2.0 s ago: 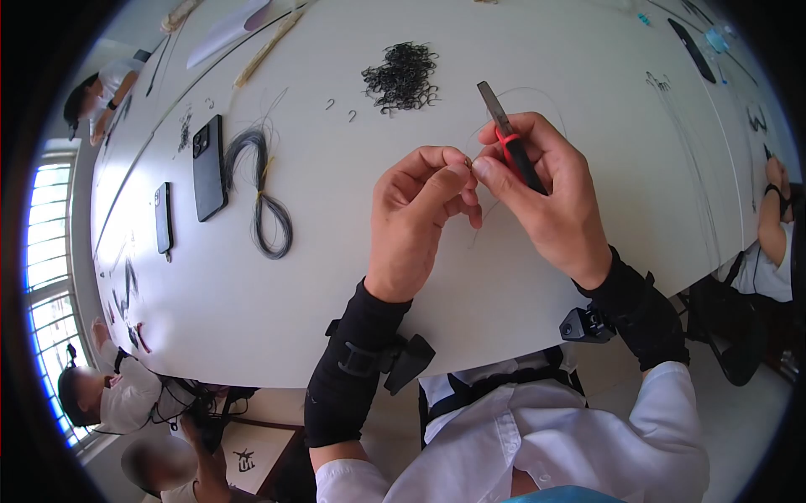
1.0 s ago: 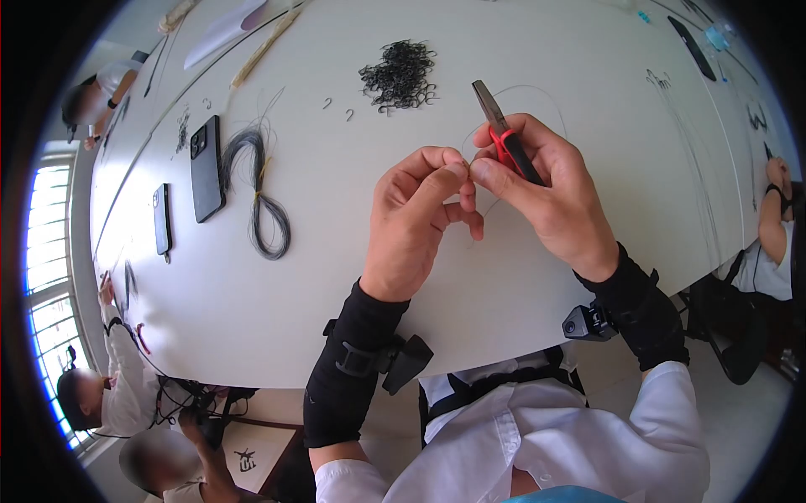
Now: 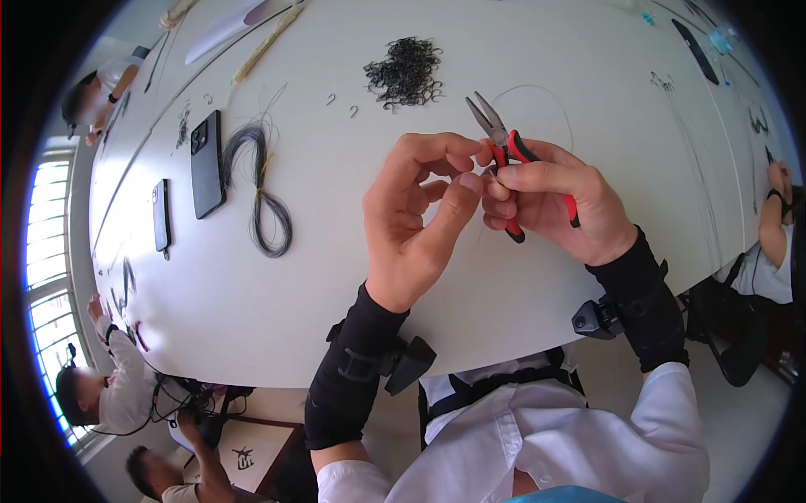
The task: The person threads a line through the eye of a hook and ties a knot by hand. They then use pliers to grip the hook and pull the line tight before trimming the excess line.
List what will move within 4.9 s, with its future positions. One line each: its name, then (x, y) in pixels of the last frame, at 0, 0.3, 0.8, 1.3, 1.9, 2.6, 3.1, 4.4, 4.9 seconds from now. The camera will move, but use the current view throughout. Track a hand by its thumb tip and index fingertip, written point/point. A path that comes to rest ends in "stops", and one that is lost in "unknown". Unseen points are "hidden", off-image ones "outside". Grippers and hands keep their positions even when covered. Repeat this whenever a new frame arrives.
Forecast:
red and black pliers: (509, 148) (509, 152) (526, 132) (527, 133) (517, 137) (516, 141) (521, 133) (520, 134) (578, 100)
fish hook with tied line: (491, 171) (496, 178) (489, 168) (487, 169) (494, 173) (494, 166) (486, 163) (482, 162) (461, 145)
left hand: (466, 179)/(468, 150) (479, 190)/(479, 174) (475, 178)/(469, 169) (472, 179)/(468, 174) (473, 187)/(475, 174) (463, 177)/(459, 160) (476, 169)/(481, 166) (462, 161)/(480, 158) (454, 150)/(461, 156)
right hand: (513, 165)/(476, 163) (520, 164)/(478, 164) (506, 169)/(493, 139) (505, 166)/(494, 137) (512, 164)/(492, 156) (517, 158)/(488, 153) (504, 160)/(492, 143) (503, 160)/(484, 145) (577, 120)/(575, 108)

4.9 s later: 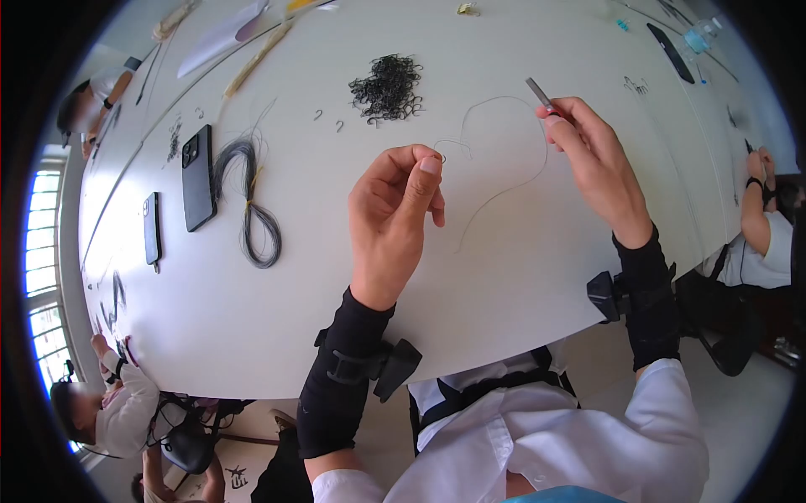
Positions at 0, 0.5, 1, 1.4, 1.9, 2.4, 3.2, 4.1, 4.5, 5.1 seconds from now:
red and black pliers: (549, 107) (575, 128) stops
fish hook with tied line: (442, 157) (467, 175) hidden hidden hidden (607, 82) stops
left hand: (434, 158)/(441, 165) (463, 181)/(461, 178) (455, 183)/(454, 184) (473, 193)/(477, 183) (462, 191)/(468, 183) (459, 190)/(463, 183) (461, 182)/(457, 175) (469, 184)/(464, 179) stops
right hand: (548, 126)/(548, 115) (537, 152)/(541, 113) (687, 202)/(679, 209) unknown

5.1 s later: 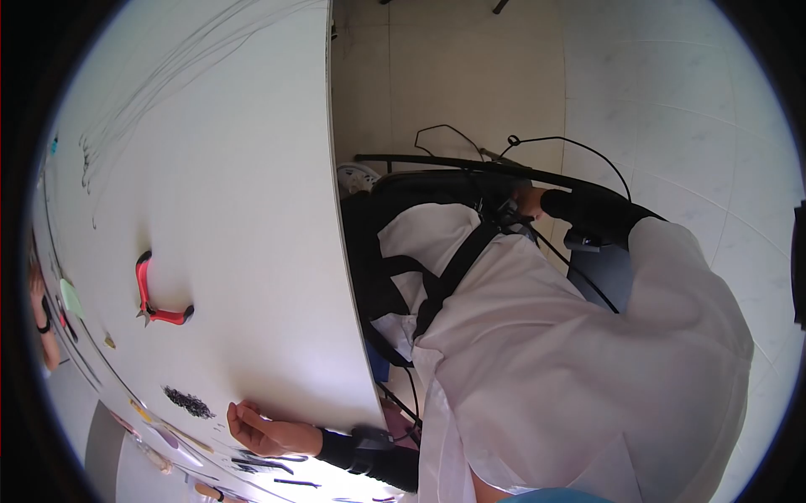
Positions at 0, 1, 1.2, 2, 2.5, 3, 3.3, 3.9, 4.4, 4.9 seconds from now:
left hand: (233, 414)/(230, 404) (233, 412)/(232, 404) (233, 412)/(232, 404) (239, 401)/(223, 393) (243, 405)/(227, 397) (240, 407)/(225, 399) (246, 411)/(229, 409) (292, 475)/(281, 471) (283, 467)/(277, 463) (277, 459)/(268, 461)
right hand: (512, 221)/(514, 199) (517, 204)/(524, 201) (520, 214)/(521, 200) (520, 217)/(530, 196) (513, 216)/(527, 188) (449, 194)/(451, 179) (312, 346)/(317, 329) (273, 449)/(266, 438) (293, 446)/(289, 450) (284, 459)/(282, 454)

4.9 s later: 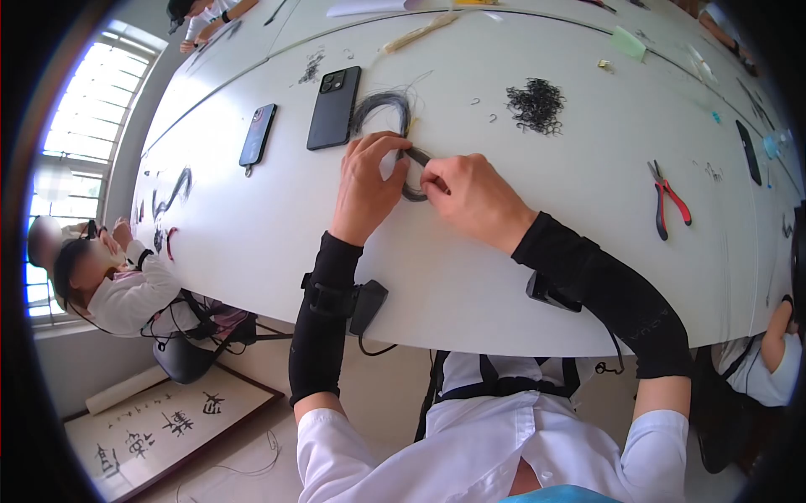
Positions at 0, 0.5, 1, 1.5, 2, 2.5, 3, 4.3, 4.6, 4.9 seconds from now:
thin strand of fishing line: hidden (429, 181) (433, 206) (639, 222) (565, 172) (605, 216) (626, 226) (644, 260) (644, 261) (634, 261)
small black fish hook: (492, 118) (492, 118) (492, 118) (492, 118) (492, 118) (492, 118) (492, 118) hidden (502, 123) (587, 182)
left hand: (401, 162)/(404, 145) (397, 155)/(406, 141) (394, 149)/(406, 136) (389, 124)/(403, 112) (523, 109)/(533, 120) (576, 190)/(573, 198) (505, 121)/(509, 108) (488, 120)/(484, 113) (503, 124)/(498, 119) (590, 174)/(583, 158)
right hand: (428, 185)/(431, 185) (432, 180)/(438, 184) (445, 210)/(452, 208) (685, 150)/(676, 155) (601, 231)/(607, 225) (630, 176)/(623, 172) (635, 168)/(620, 175) (618, 183)/(607, 194) (616, 183)/(604, 193) (607, 181)/(597, 181)

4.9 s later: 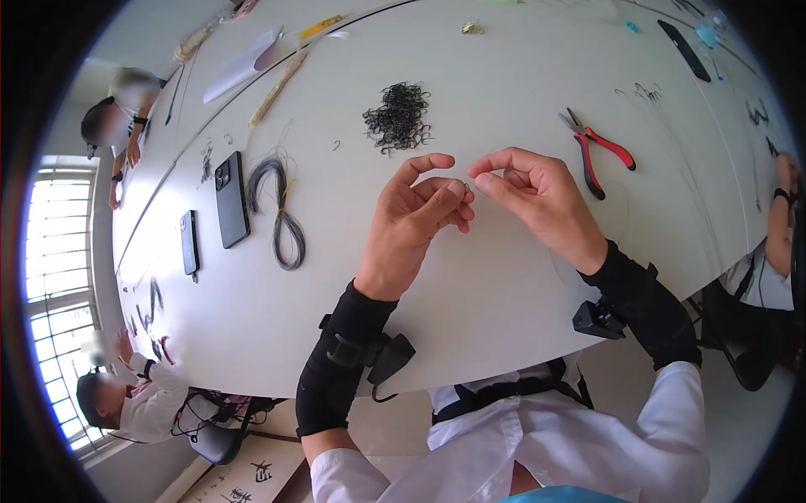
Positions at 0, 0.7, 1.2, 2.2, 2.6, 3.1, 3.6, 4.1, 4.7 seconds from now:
left hand: (455, 184)/(452, 162) (460, 190)/(465, 171) (465, 188)/(472, 189) (472, 198)/(473, 192) (472, 196)/(472, 195) (473, 198)/(466, 193) (464, 185)/(470, 189) (467, 185)/(473, 189) (455, 180)/(468, 184)
right hand: (484, 179)/(478, 180) (478, 188)/(479, 193) (482, 183)/(483, 186) (486, 194)/(491, 199) (485, 191)/(488, 196) (481, 186)/(484, 189) (487, 176)/(484, 188) (485, 185)/(488, 188) (482, 189)/(484, 211)

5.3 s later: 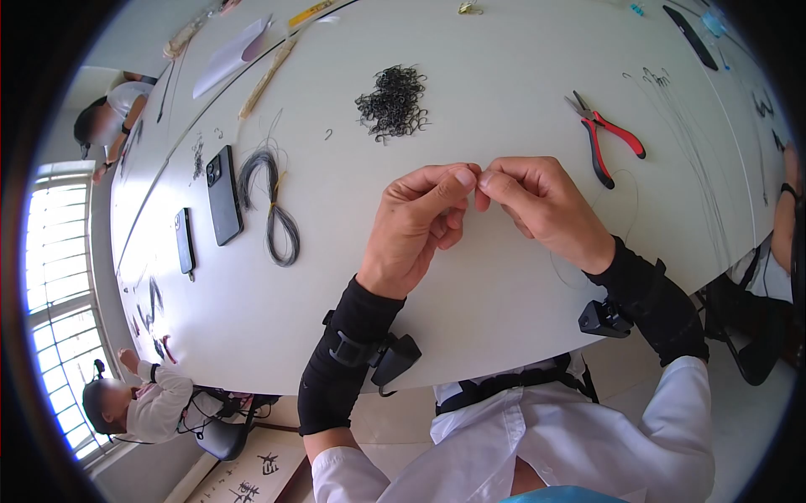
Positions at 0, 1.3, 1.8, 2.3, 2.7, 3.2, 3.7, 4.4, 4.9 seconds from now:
thin strand of fishing line: (554, 260) (503, 242) (515, 257) (518, 248) (510, 256) (461, 214) (467, 178) (464, 211) (484, 199)
small black fish hook: (477, 176) (457, 174) (486, 189) (488, 181) (484, 170) (452, 139) (443, 212) (434, 242) (471, 230)
left hand: (461, 169)/(477, 176) (450, 175)/(448, 186) (486, 187)/(478, 200) (476, 177)/(476, 180) (478, 179)/(479, 183) (441, 147)/(457, 156) (432, 211)/(430, 216) (423, 251)/(420, 248) (448, 234)/(455, 224)
right hand: (485, 181)/(489, 213) (516, 193)/(511, 157) (497, 181)/(492, 172) (494, 172)/(493, 169) (500, 158)/(490, 157) (474, 229)/(476, 232) (559, 132)/(523, 134) (543, 112)/(504, 131) (500, 182)/(504, 200)

